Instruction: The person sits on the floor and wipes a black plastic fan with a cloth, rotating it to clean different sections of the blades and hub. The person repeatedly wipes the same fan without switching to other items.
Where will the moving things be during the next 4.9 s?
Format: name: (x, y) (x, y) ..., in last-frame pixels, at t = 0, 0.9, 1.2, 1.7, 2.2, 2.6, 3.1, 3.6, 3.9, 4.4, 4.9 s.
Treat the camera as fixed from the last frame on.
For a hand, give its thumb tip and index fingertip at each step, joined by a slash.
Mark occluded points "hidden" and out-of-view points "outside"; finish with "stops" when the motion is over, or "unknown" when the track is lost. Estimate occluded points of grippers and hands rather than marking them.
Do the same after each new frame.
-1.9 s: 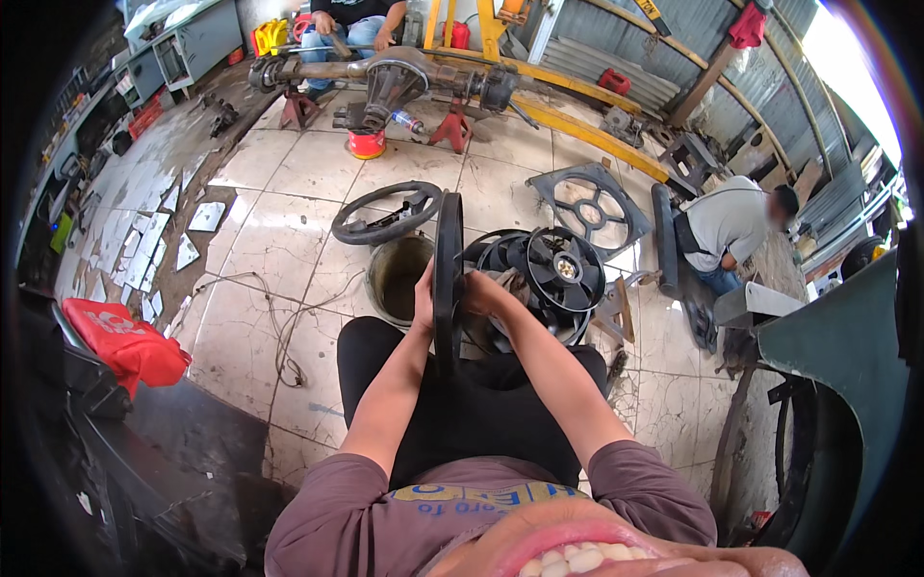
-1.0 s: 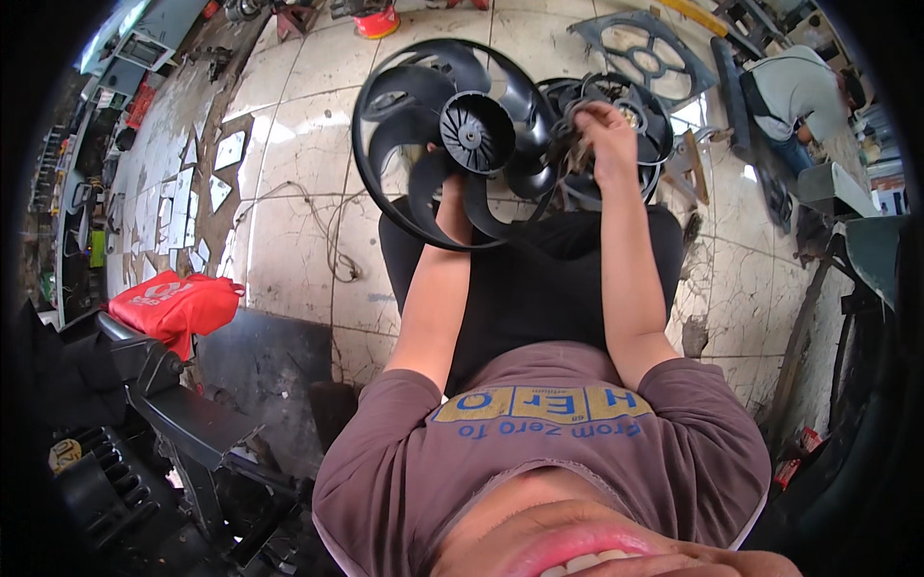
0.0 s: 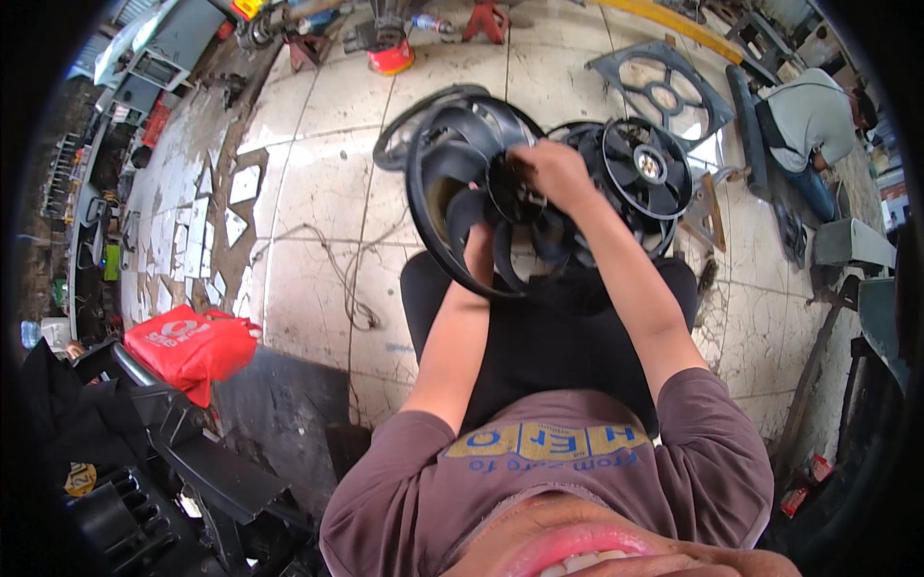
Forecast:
black plastic fan: hidden hidden hidden hidden hidden (468, 189) (501, 137) (500, 98) (531, 49) (557, 58) (564, 46)
dirty grey-brown cloth: (531, 180) (572, 208) (598, 204) (577, 205) (580, 168) (595, 148) (609, 104) (623, 82) (641, 80) (652, 83) (663, 79)
right hand: (527, 166)/(517, 153) (578, 180)/(585, 163) (625, 208)/(631, 198) (601, 208)/(603, 201) (607, 120)/(608, 114) (616, 99)/(619, 90) (629, 61)/(626, 51) (642, 18)/(639, 10) (666, 27)/(661, 15) (672, 41)/(667, 28) (679, 9)/outside

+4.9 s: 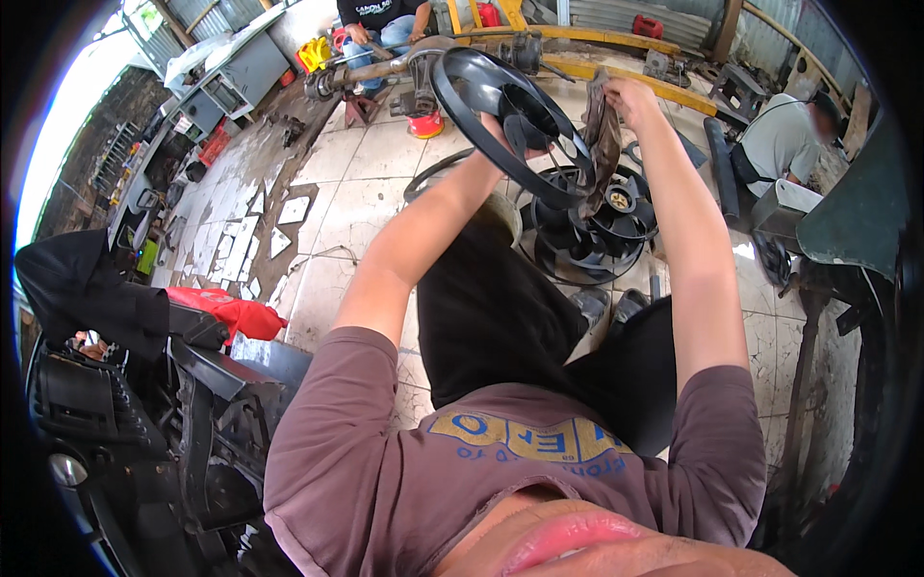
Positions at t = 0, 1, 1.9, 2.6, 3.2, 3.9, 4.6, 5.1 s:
black plastic fan: (520, 121) (514, 96) (519, 105) (505, 126) (499, 149) (498, 147) (487, 142) (490, 146)
dirty grey-brown cloth: (601, 138) (590, 122) (582, 116) (523, 133) (523, 144) (522, 156) (546, 136) (544, 133)
left hand: (486, 92)/(537, 102) (492, 74)/(529, 77) (493, 85)/(534, 90) (491, 109)/(517, 122) (479, 123)/(506, 136) (474, 124)/(504, 134) (466, 120)/(495, 129) (469, 130)/(499, 137)
right hand: (604, 84)/(602, 77) (587, 75)/(586, 72) (578, 79)/(575, 73) (527, 124)/(516, 118) (522, 143)/(519, 138) (518, 143)/(513, 138) (540, 113)/(539, 105) (528, 111)/(527, 106)

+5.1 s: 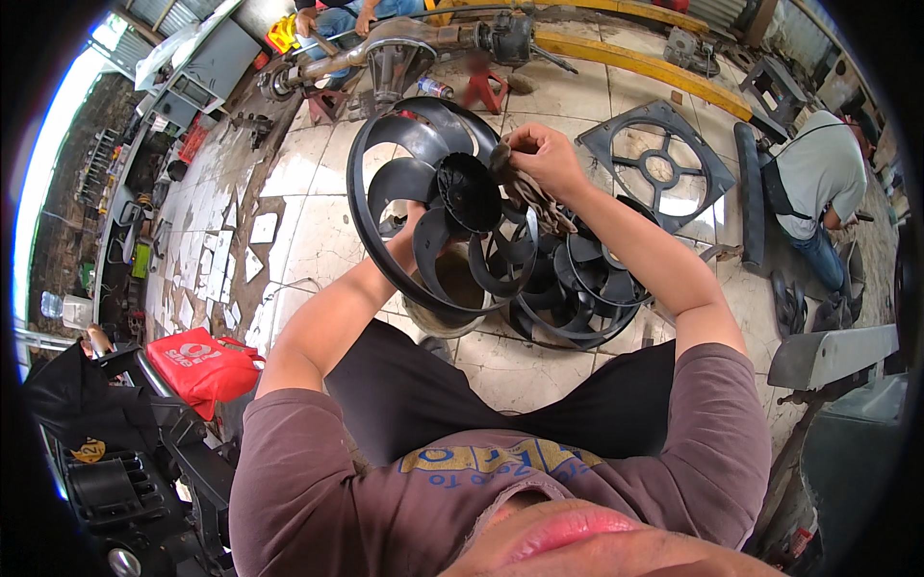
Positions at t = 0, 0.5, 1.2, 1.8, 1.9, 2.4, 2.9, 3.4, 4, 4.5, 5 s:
black plastic fan: (456, 199) (464, 203) (469, 211) (472, 205) (468, 207) (474, 212) (474, 214) (477, 217) (478, 213) (474, 220) (466, 235)
dirty grey-brown cloth: (528, 192) (510, 207) (532, 216) (550, 223) (545, 222) (554, 241) (551, 244) (551, 248) (549, 243) (553, 249) (546, 259)
left hand: (426, 179)/(469, 184) (433, 181)/(475, 194) (440, 184)/(481, 199) (445, 174)/(482, 187) (442, 177)/(484, 192) (452, 185)/(485, 201) (452, 189)/(484, 201) (490, 206)/(484, 185) (475, 198)/(482, 195) (474, 204)/(468, 192) (483, 242)/(467, 203)
right hand: (505, 157)/(505, 148) (491, 187)/(487, 177) (497, 200)/(493, 197) (511, 184)/(511, 178) (513, 179)/(512, 174) (500, 200)/(498, 197) (501, 203)/(492, 197) (508, 207)/(503, 202) (507, 202)/(506, 196) (502, 211)/(491, 203) (501, 224)/(495, 218)

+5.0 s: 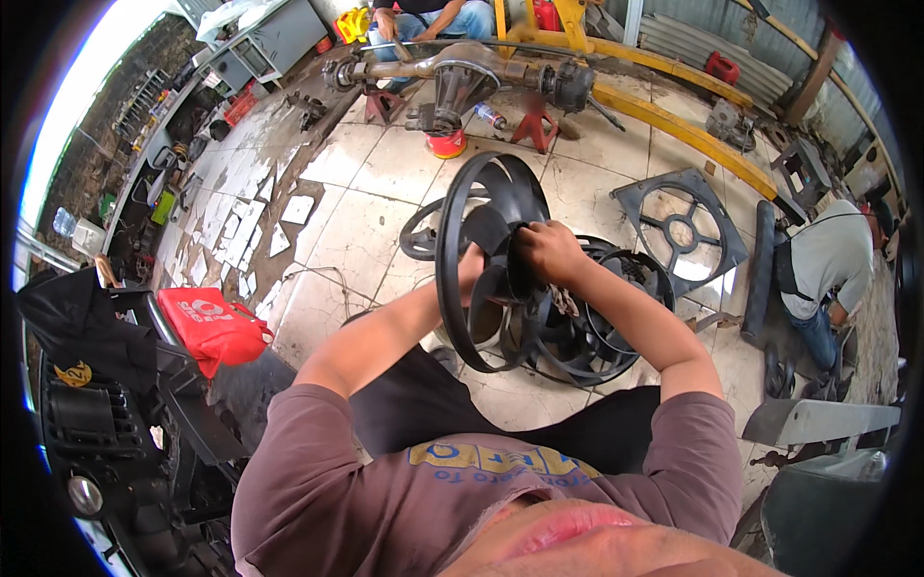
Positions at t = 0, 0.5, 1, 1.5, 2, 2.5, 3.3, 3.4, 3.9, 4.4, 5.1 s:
black plastic fan: (500, 261) (494, 221) (480, 218) (484, 238) (489, 246) hidden hidden hidden hidden hidden hidden
dirty grey-brown cloth: (563, 297) (560, 251) (545, 221) (565, 255) (569, 261) (575, 230) (537, 240) (581, 258) (563, 259) (560, 258) (568, 255)
left hand: (514, 272)/(505, 233) (490, 209)/(504, 204) (465, 192)/(493, 198) (482, 209)/(497, 221) (500, 228)/(500, 224) unknown
right hand: (531, 258)/(526, 252) (555, 204)/(557, 196) (552, 198)/(551, 191) (511, 225)/(504, 222) (507, 238)/(504, 234) (587, 193)/(588, 186) (528, 197)/(533, 186) (522, 200)/(527, 189) (493, 218)/(490, 213) stops

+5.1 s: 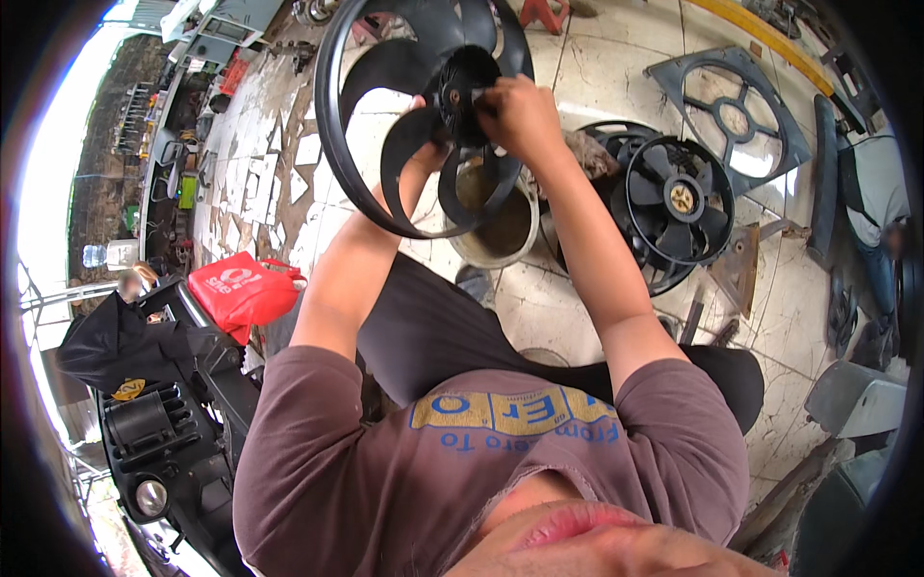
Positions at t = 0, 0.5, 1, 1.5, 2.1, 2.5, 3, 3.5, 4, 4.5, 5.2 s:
dirty grey-brown cloth: (589, 153) (586, 164) (586, 168) (589, 170) (591, 171) (589, 171) (590, 175) (588, 174) (556, 159) (594, 172) (593, 173)
right hand: (480, 115)/(481, 110) (479, 130)/(478, 122) (483, 130)/(482, 123) (487, 132)/(489, 130) (490, 128)/(487, 121) (485, 144)/(491, 135) (494, 137)/(495, 135) (494, 150)/(500, 144) (527, 96)/(530, 87) (485, 129)/(485, 122) (494, 117)/(490, 110)

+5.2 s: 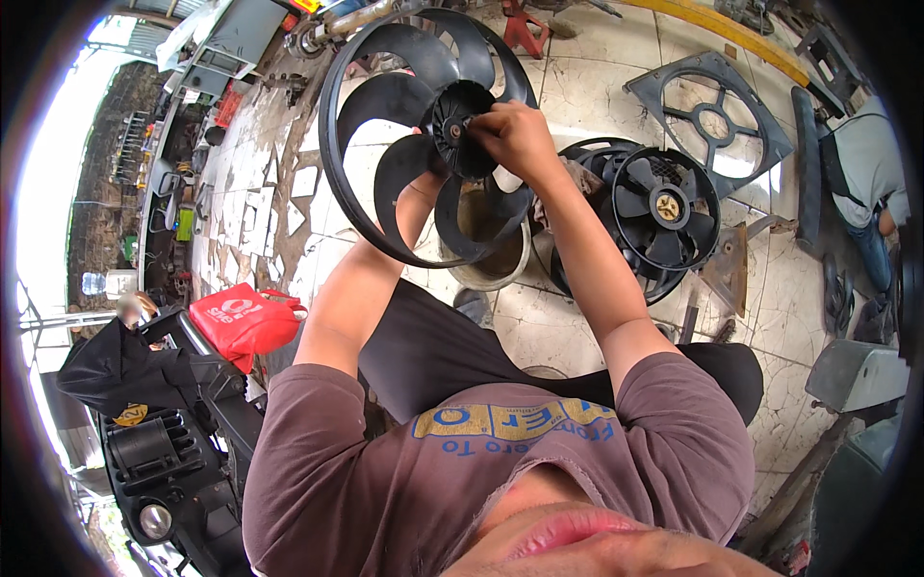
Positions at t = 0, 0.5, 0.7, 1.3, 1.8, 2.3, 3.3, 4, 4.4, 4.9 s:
black plastic fan: hidden hidden hidden (460, 140) (454, 129) (467, 149) (469, 149) (463, 157) stops
dirty grey-brown cloth: (577, 179) (580, 180) (579, 181) (574, 179) (553, 161) (540, 140) (587, 171) (579, 174) stops
right hand: (478, 132)/(473, 126) (484, 143)/(479, 137) (478, 143)/(474, 134) (491, 145)/(497, 140) (544, 99)/(545, 98) (522, 99)/(521, 88) (499, 134)/(486, 131) (488, 149)/(490, 149) (492, 151)/(491, 151) (496, 150)/(496, 148)

